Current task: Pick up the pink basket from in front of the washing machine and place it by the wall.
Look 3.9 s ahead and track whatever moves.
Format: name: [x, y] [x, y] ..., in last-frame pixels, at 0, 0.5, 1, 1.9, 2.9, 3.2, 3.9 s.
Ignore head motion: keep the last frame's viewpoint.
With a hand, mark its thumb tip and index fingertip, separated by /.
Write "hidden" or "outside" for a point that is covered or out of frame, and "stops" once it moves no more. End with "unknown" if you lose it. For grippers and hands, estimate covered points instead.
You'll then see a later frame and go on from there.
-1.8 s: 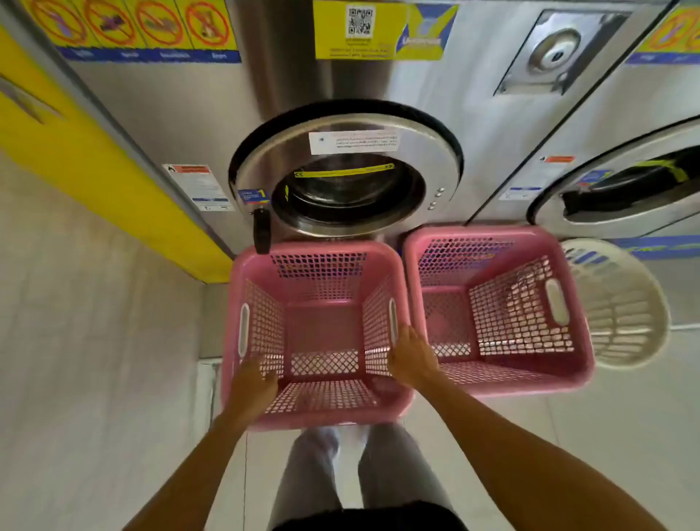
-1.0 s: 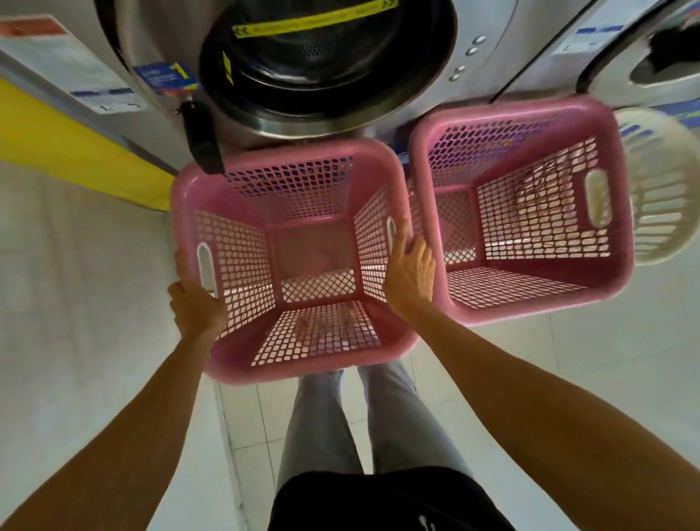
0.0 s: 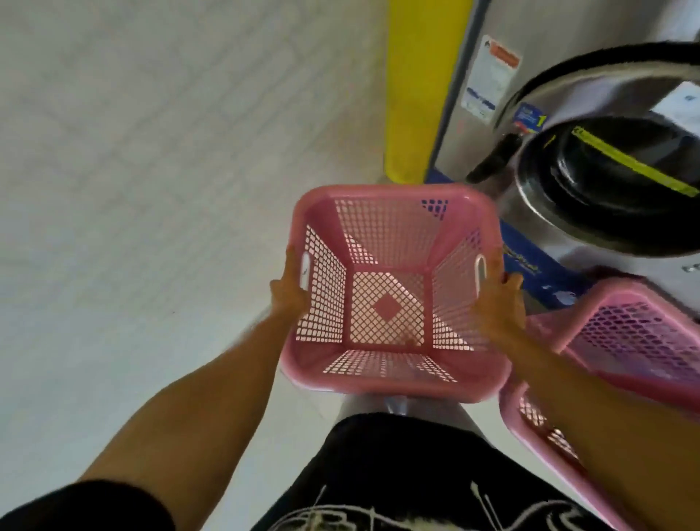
pink square laundry basket: [392, 296] [284, 402] outside outside outside outside outside
left hand: [301, 289]/[290, 242] [198, 449]/[150, 419] outside outside outside outside outside
right hand: [483, 298]/[500, 244] [359, 333]/[346, 286] [189, 489]/[149, 464] outside outside outside/[52, 524] outside

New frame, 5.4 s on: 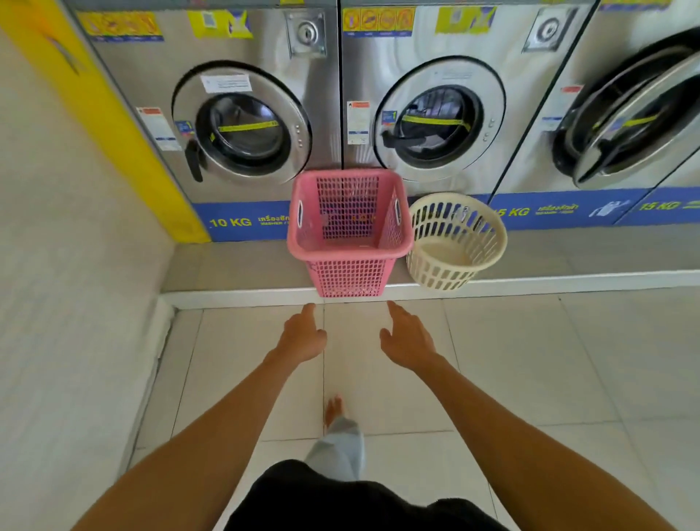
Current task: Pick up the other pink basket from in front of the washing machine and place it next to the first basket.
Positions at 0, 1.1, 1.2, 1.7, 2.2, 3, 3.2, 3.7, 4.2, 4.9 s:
pink square laundry basket: [350, 230] [350, 230] [350, 230] [354, 261] [345, 258] [278, 284] [256, 311] [195, 433] [146, 525] outside
left hand: [319, 334]/[312, 306] [338, 212]/[333, 206] [331, 211]/[326, 206] [304, 212]/[300, 193] [288, 209]/[284, 190] [216, 272]/[187, 257] [194, 326]/[153, 316] outside outside outside
right hand: [383, 329]/[392, 300] [404, 208]/[406, 198] [399, 208]/[404, 196] [398, 210]/[404, 193] [396, 199]/[395, 181] [301, 190]/[282, 171] [266, 209]/[242, 192] [167, 330]/[128, 313] [57, 431]/[24, 430] [11, 509]/outside

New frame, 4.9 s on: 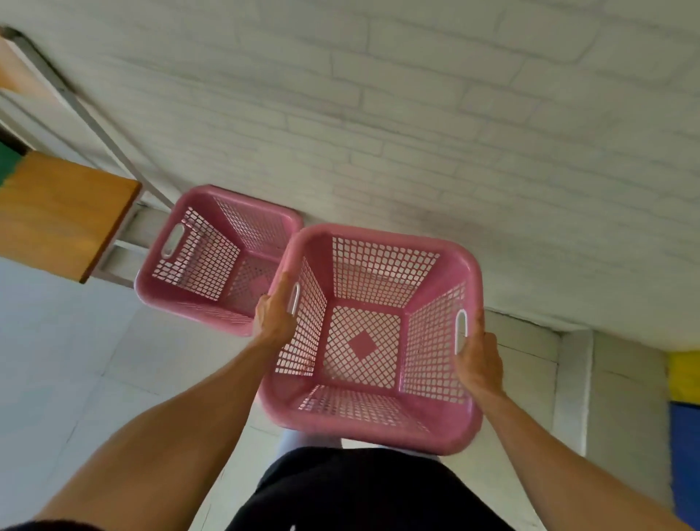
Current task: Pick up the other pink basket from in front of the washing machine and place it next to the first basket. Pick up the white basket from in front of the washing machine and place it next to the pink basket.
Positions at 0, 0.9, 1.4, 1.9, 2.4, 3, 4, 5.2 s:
pink square laundry basket: [370, 337] [360, 313] [356, 307] [351, 303] [354, 280] stops
left hand: [277, 312]/[287, 264] [296, 283]/[295, 278] [293, 278]/[294, 272] [299, 280]/[286, 276] [363, 338]/[364, 350] [528, 511]/[538, 497] outside outside
right hand: [456, 331]/[475, 299] [426, 315]/[437, 292] [416, 317]/[431, 291] [412, 323]/[423, 286] [413, 363]/[441, 345] outside outside outside

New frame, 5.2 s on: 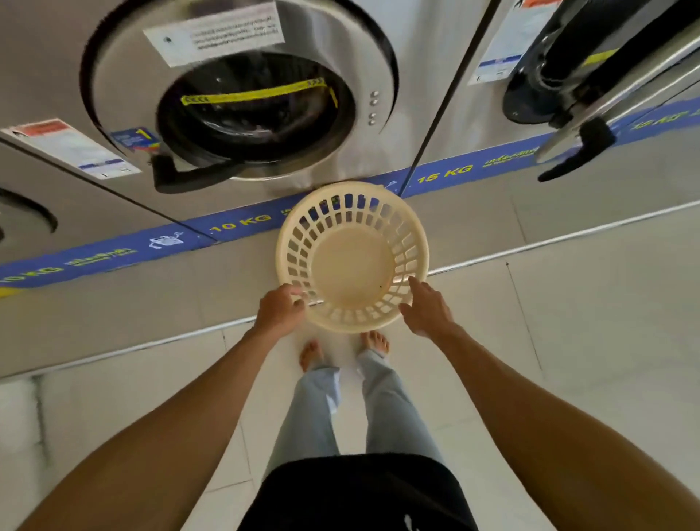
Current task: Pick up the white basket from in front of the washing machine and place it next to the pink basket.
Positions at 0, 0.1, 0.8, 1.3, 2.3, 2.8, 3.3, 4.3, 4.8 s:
white round laundry basket: [352, 258] [352, 258] [349, 261] [328, 311] outside outside outside [68, 521] [77, 522]
left hand: [301, 301]/[301, 296] [305, 296]/[303, 291] [297, 293]/[280, 260] [260, 370]/[224, 330] outside outside outside outside outside
right hand: [401, 301]/[410, 277] [402, 295]/[409, 272] [415, 276]/[424, 234] [404, 292]/[401, 245] outside outside outside outside [24, 504]/outside

